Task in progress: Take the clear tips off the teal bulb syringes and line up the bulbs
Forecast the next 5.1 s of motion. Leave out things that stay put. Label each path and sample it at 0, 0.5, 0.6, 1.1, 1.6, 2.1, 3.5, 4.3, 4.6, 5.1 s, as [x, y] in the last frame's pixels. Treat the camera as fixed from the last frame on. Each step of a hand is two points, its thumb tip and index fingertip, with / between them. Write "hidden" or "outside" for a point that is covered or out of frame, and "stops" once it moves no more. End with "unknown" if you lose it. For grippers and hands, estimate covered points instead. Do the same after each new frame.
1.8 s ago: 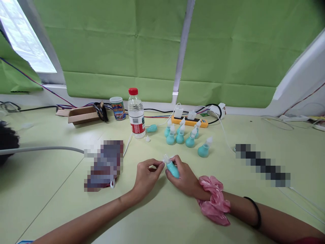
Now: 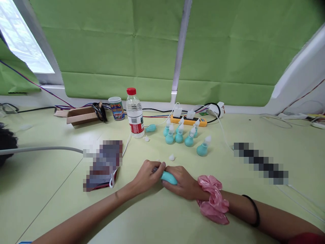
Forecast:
teal syringe bulb: [169, 178] [172, 183] [172, 183] [165, 136] [155, 146] stops
teal syringe bulb: [170, 139] [170, 139] [170, 139] [170, 139] [170, 139] [169, 140] [173, 177] [176, 171] [175, 171] [177, 169]
clear syringe tip: hidden [155, 160] [157, 160] [164, 161] stops
clear syringe tip: [171, 128] [171, 128] [171, 128] [171, 128] [171, 129] [171, 129] [162, 168] [166, 166] [165, 165] [164, 164]
left hand: [166, 164]/[157, 178] [155, 150]/[153, 162] [160, 158]/[157, 160] [163, 168]/[168, 155] [162, 165]/[167, 161] [163, 168]/[165, 158] [156, 160]/[154, 153] [162, 171]/[164, 172] [164, 167]/[163, 170] [158, 156]/[160, 161]
right hand: [163, 182]/[163, 180] [166, 188]/[166, 185] [166, 189]/[166, 185] [160, 138]/[159, 135] [159, 143]/[158, 134] [168, 134]/[171, 134] [167, 178]/[165, 171] [168, 171]/[167, 166] [169, 171]/[167, 164] [169, 169]/[169, 163]

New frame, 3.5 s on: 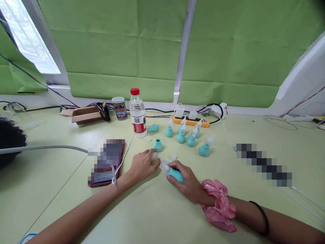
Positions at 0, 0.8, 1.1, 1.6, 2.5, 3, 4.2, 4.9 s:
teal syringe bulb: [176, 176] [179, 170] [178, 170] [180, 168] [175, 183] [179, 187] [169, 144] [170, 143]
clear syringe tip: [165, 167] [169, 165] [168, 164] [167, 163] [162, 170] [159, 175] hidden hidden
left hand: [158, 159]/[156, 152] [165, 170]/[167, 171] [166, 166]/[165, 169] [161, 155]/[162, 160] [168, 172]/[160, 186] [157, 157]/[156, 176] [165, 168]/[171, 165] [161, 165]/[170, 163]
right hand: [170, 176]/[168, 170] [170, 170]/[170, 165] [172, 170]/[170, 163] [172, 168]/[171, 162] [165, 188]/[166, 185] [170, 197]/[168, 189] [170, 144]/[169, 134] [201, 145]/[201, 146]

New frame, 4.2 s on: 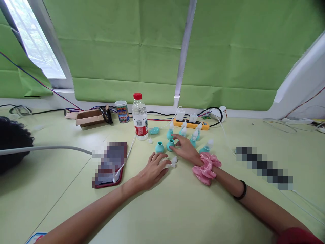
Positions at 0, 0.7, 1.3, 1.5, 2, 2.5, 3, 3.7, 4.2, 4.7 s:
teal syringe bulb: [204, 150] [208, 151] [181, 165] [181, 165] [180, 166] [179, 181] [184, 179] [181, 172] stops
clear syringe tip: [210, 144] [213, 145] [182, 158] [183, 160] [183, 157] [173, 176] [179, 176] [172, 168] stops
left hand: [167, 170]/[173, 167] [162, 166]/[171, 165] [156, 169]/[169, 156] [165, 169]/[172, 156] [169, 173]/[175, 157] [171, 172]/[164, 181] [162, 154]/[155, 166] [166, 168]/[173, 165] [167, 170]/[168, 172] [167, 171]/[169, 171]
right hand: [171, 146]/[170, 136] [201, 147]/[201, 148] [173, 164]/[171, 160] [175, 165]/[172, 160] [174, 163]/[172, 160] [171, 181]/[173, 180] [180, 182]/[176, 175] [173, 174]/[174, 170] stops

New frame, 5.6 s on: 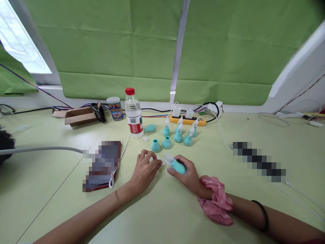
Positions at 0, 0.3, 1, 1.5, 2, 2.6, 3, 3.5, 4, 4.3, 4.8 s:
teal syringe bulb: [178, 167] [174, 181] [176, 200] [188, 149] [180, 157] [144, 143] [138, 151] [141, 151] stops
teal syringe bulb: [188, 141] [188, 141] [188, 141] [188, 141] [188, 141] [188, 141] [188, 141] [189, 140] [189, 140] [182, 158] [179, 172]
clear syringe tip: [169, 160] [163, 177] [156, 177] [158, 170] hidden hidden hidden hidden hidden hidden hidden
clear syringe tip: [191, 131] [191, 131] [191, 131] [191, 131] [191, 131] [191, 131] [191, 131] [191, 131] [192, 132] [185, 154] [167, 167]
left hand: [160, 162]/[163, 163] [163, 168]/[164, 173] [155, 157]/[153, 176] [158, 161]/[160, 160] [166, 174]/[174, 163] [172, 171]/[175, 164] [172, 171]/[174, 167] [172, 171]/[176, 162] [171, 172]/[178, 166] [173, 176]/[179, 162] [166, 156]/[158, 170]
right hand: [169, 170]/[172, 166] [165, 185]/[167, 180] [171, 205]/[169, 198] [179, 154]/[181, 142] [176, 160]/[172, 152] [140, 138]/[138, 139] [138, 149]/[137, 146] [145, 143]/[142, 133] [186, 140]/[190, 138] [181, 158]/[177, 151] [170, 174]/[170, 170]

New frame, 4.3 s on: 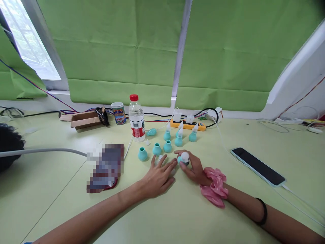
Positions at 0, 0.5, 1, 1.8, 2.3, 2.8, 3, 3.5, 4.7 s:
teal syringe bulb: [182, 161] [179, 174] [182, 169] [177, 167] [176, 167] [176, 169] [179, 166] [184, 160] [188, 153]
clear syringe tip: [185, 157] [167, 169] [172, 164] [169, 159] [167, 158] [168, 160] [168, 160] [174, 151] hidden
left hand: [174, 179]/[179, 165] [167, 159]/[159, 172] [164, 160]/[162, 162] [167, 161]/[169, 165] [167, 161]/[168, 163] [166, 162]/[167, 165] [165, 164]/[166, 167] [165, 167]/[164, 172] [166, 163]/[161, 171]
right hand: [181, 161]/[178, 154] [171, 177]/[170, 172] [175, 171]/[174, 163] [173, 167]/[173, 161] [172, 168]/[172, 161] [172, 168]/[172, 163] [177, 163]/[172, 159] [179, 159]/[178, 154] [182, 153]/[182, 151]

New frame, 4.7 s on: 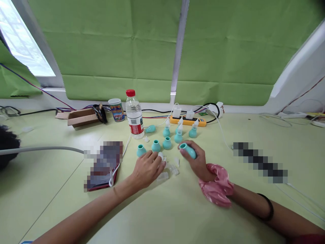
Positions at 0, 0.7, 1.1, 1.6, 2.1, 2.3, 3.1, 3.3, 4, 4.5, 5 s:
teal syringe bulb: [188, 150] [179, 147] stops
teal syringe bulb: [193, 134] [193, 134] [193, 134] [193, 134] [193, 134] [193, 134] [171, 177] [174, 177] [175, 164] [180, 164] [176, 164]
clear syringe tip: [196, 124] [196, 124] [196, 124] [196, 124] [196, 124] [196, 124] [159, 180] [158, 178] [164, 160] [173, 159] [167, 159]
left hand: [165, 161]/[160, 169] [169, 176]/[172, 164] [162, 178]/[161, 152] [167, 170]/[170, 155] [168, 175]/[177, 163] [168, 176]/[177, 160] [164, 176]/[170, 157] [162, 179]/[169, 160] [164, 162]/[158, 166] [164, 163]/[163, 154] [164, 163]/[164, 163]
right hand: [181, 151]/[181, 148] [177, 166]/[175, 156] [163, 179]/[158, 155] [166, 167]/[160, 152] [185, 139]/[195, 131] [189, 132]/[203, 121] [175, 177]/[167, 172] [173, 181]/[164, 175] [169, 165]/[168, 156] [173, 164]/[172, 158] [171, 163]/[167, 157]

